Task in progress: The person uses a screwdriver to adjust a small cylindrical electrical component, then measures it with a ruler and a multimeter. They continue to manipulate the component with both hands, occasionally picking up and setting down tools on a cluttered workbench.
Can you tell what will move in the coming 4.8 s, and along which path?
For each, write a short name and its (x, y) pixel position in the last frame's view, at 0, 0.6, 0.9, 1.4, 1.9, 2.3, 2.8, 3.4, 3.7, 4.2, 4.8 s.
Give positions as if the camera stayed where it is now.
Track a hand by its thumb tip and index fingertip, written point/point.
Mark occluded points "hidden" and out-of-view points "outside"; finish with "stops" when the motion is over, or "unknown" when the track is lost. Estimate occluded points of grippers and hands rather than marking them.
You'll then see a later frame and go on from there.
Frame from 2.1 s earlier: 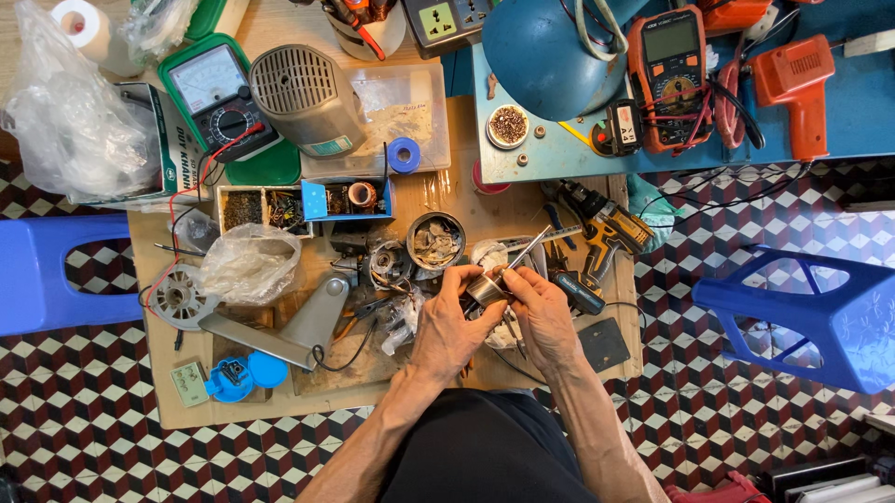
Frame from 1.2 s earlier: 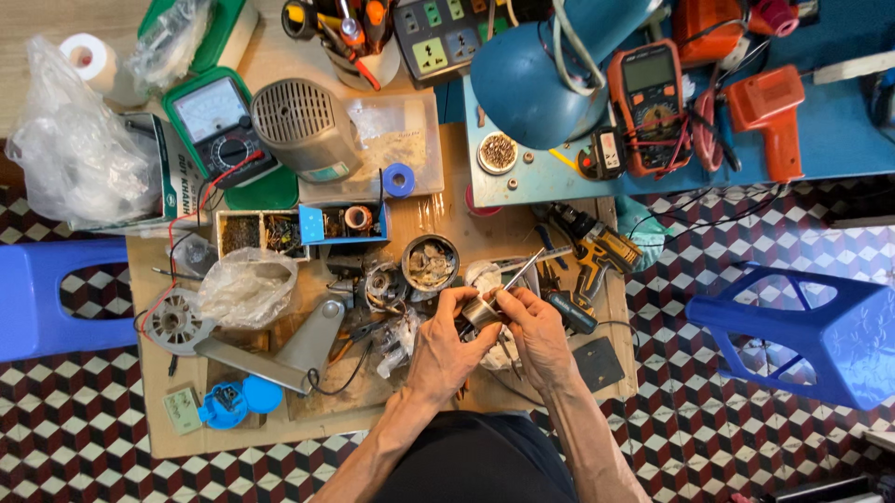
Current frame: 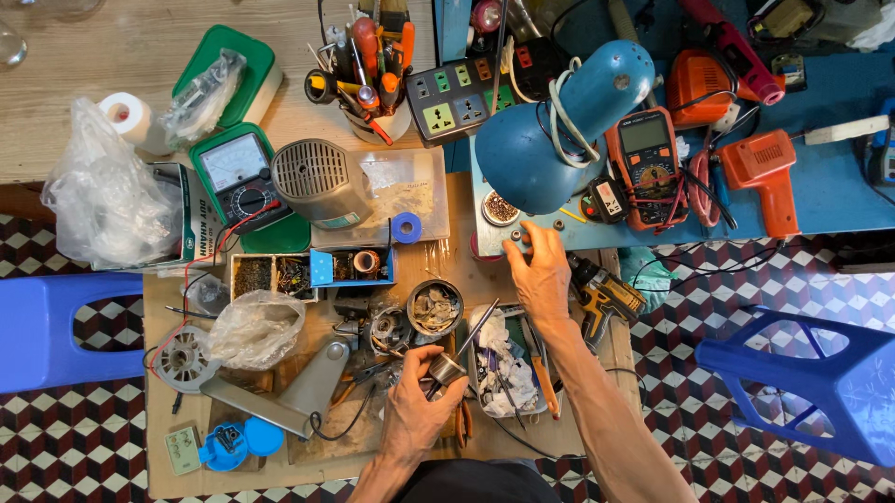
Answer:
metal motor rotor with shaft: (446, 369) (459, 353) (458, 358) (465, 348) (472, 349) (481, 351) stops
small metal bushing: (516, 235) (524, 282) (516, 297) (526, 293) (517, 310) (501, 335) stops
left hand: (463, 381)/(439, 354) (475, 368)/(452, 337) (470, 373)/(451, 341) (478, 361)/(458, 329) (485, 365)/(465, 331) (492, 368)/(473, 334) (501, 367)/(479, 332) stops
right hand: (514, 242)/(525, 228) (538, 285)/(524, 275) (528, 297)/(516, 288) (543, 305)/(528, 292) (527, 311)/(519, 310) (515, 328)/(505, 326) (518, 337)/(502, 332) stops

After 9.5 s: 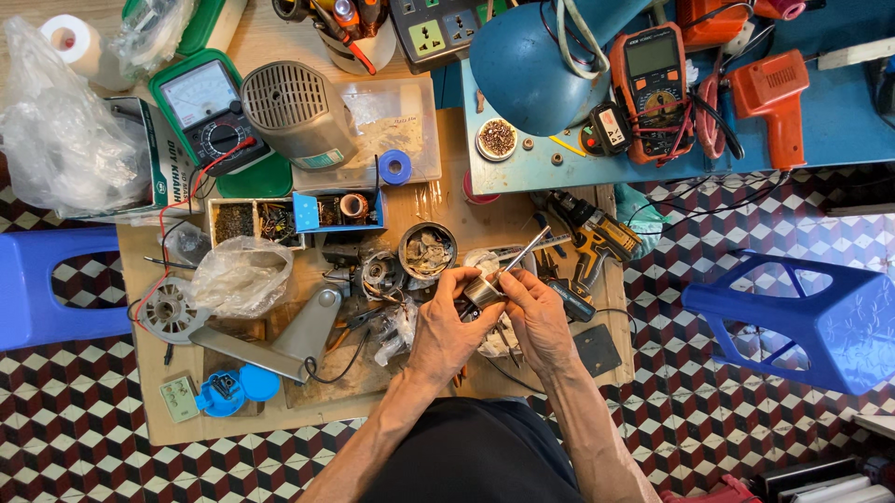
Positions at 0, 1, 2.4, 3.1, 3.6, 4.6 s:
small metal bushing: (498, 277) (501, 279) (502, 280) (519, 267) (511, 267) hidden
right hand: (509, 277)/(496, 275) (513, 280)/(499, 277) (513, 281)/(500, 278) (529, 268)/(520, 265) (524, 265)/(526, 250) (608, 265)/(597, 262)

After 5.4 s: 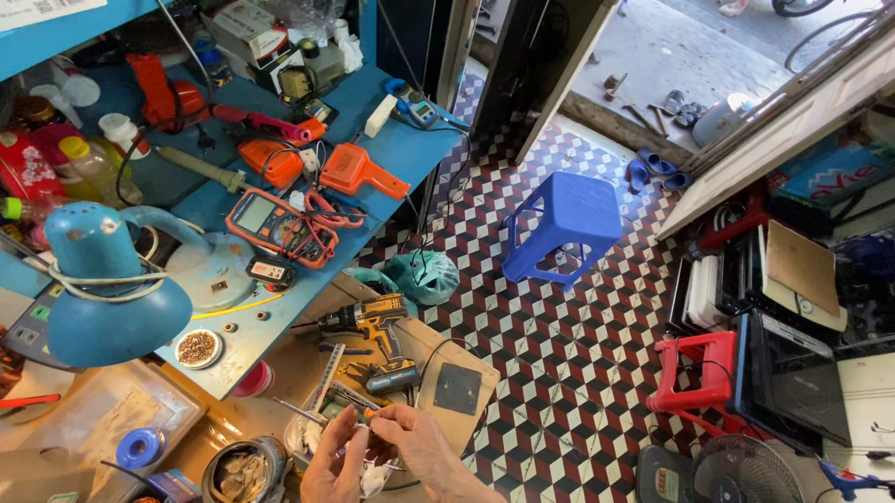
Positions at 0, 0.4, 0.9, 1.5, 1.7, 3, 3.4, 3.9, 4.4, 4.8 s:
small metal bushing: hidden hidden hidden hidden hidden (241, 415) (245, 414) (232, 425) (189, 401) (201, 395)
small metal bushing: (231, 327) (231, 327) (231, 327) (231, 327) (239, 317) (271, 397) (279, 393) (266, 406) (231, 377) (239, 373)
left hand: (363, 431)/(350, 407) (388, 438)/(385, 417) (302, 429)/(305, 427) outside outside (232, 431)/(234, 414) (236, 430)/(241, 413) (239, 435)/(230, 431) (196, 416)/(175, 409) (209, 410)/(188, 403)
right hand: (378, 419)/(370, 425) (403, 416)/(392, 427) (380, 413)/(369, 413) (258, 329)/(255, 314) (232, 325)/(221, 304) (263, 399)/(253, 392) (274, 393)/(265, 388) (261, 403)/(253, 399) (227, 379)/(220, 371) (235, 379)/(228, 371)

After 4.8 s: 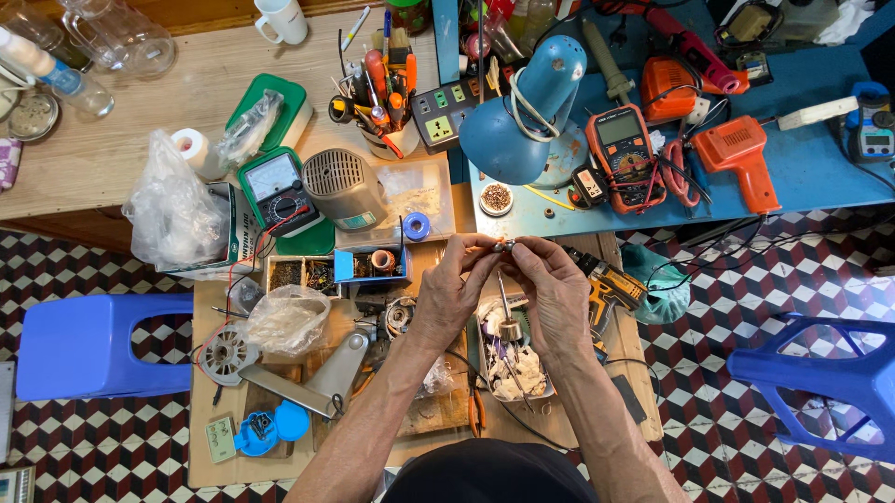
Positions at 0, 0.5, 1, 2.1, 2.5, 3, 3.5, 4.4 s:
small metal bushing: (499, 245) (500, 266) (472, 293) (441, 305) (456, 306) (464, 310) hidden hidden
small metal bushing: (509, 245) (509, 263) (530, 270) (525, 222) stops
short metal ruler: (524, 299) (524, 299) (524, 299) (524, 299) (540, 293) (572, 276) (554, 319) (534, 365)
left hand: (496, 259)/(488, 242) (495, 277)/(490, 263) (465, 303)/(465, 288) (435, 317)/(437, 307) (446, 313)/(445, 307) (454, 318)/(455, 310) (519, 319)/(525, 310) (511, 340)/(515, 336)
right hand: (523, 253)/(521, 242) (524, 271)/(523, 258) (535, 275)/(533, 262) (520, 221)/(526, 207) (566, 281)/(568, 282) (599, 256)/(592, 256) (585, 338)/(574, 333) (594, 429)/(585, 415)

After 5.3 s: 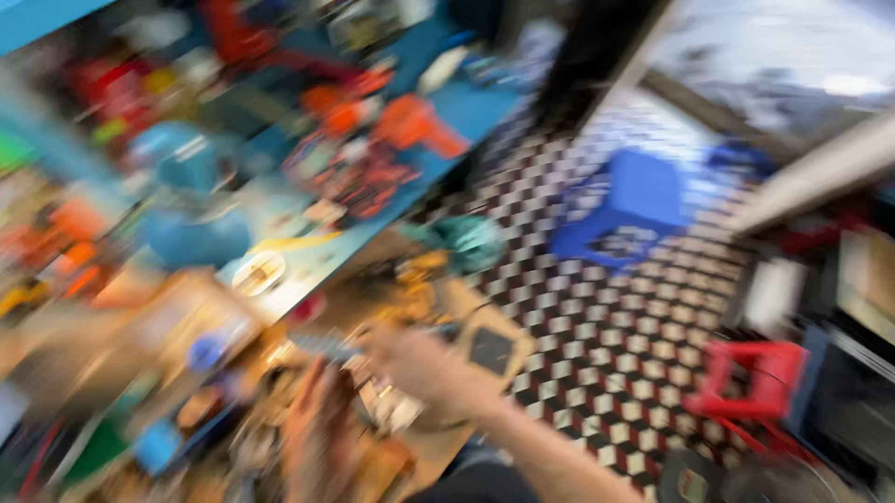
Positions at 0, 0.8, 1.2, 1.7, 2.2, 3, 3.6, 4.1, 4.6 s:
short metal ruler: (324, 347) (277, 357) (274, 349) (273, 349) (274, 353) (271, 354) (270, 356) (270, 357) (302, 339)
left hand: (326, 378)/(324, 355) (291, 380)/(295, 362) (291, 371)/(296, 356) (289, 371)/(293, 357) (291, 375)/(288, 361) (288, 376)/(284, 362) (288, 377)/(286, 363) (287, 377)/(285, 363) (270, 366)/(280, 356)
right hand: (372, 352)/(364, 347) (309, 359)/(304, 361) (304, 351)/(303, 353) (304, 351)/(302, 354) (305, 355)/(304, 359) (303, 355)/(301, 362) (300, 359)/(301, 364) (299, 360)/(301, 364) (330, 347)/(327, 351)

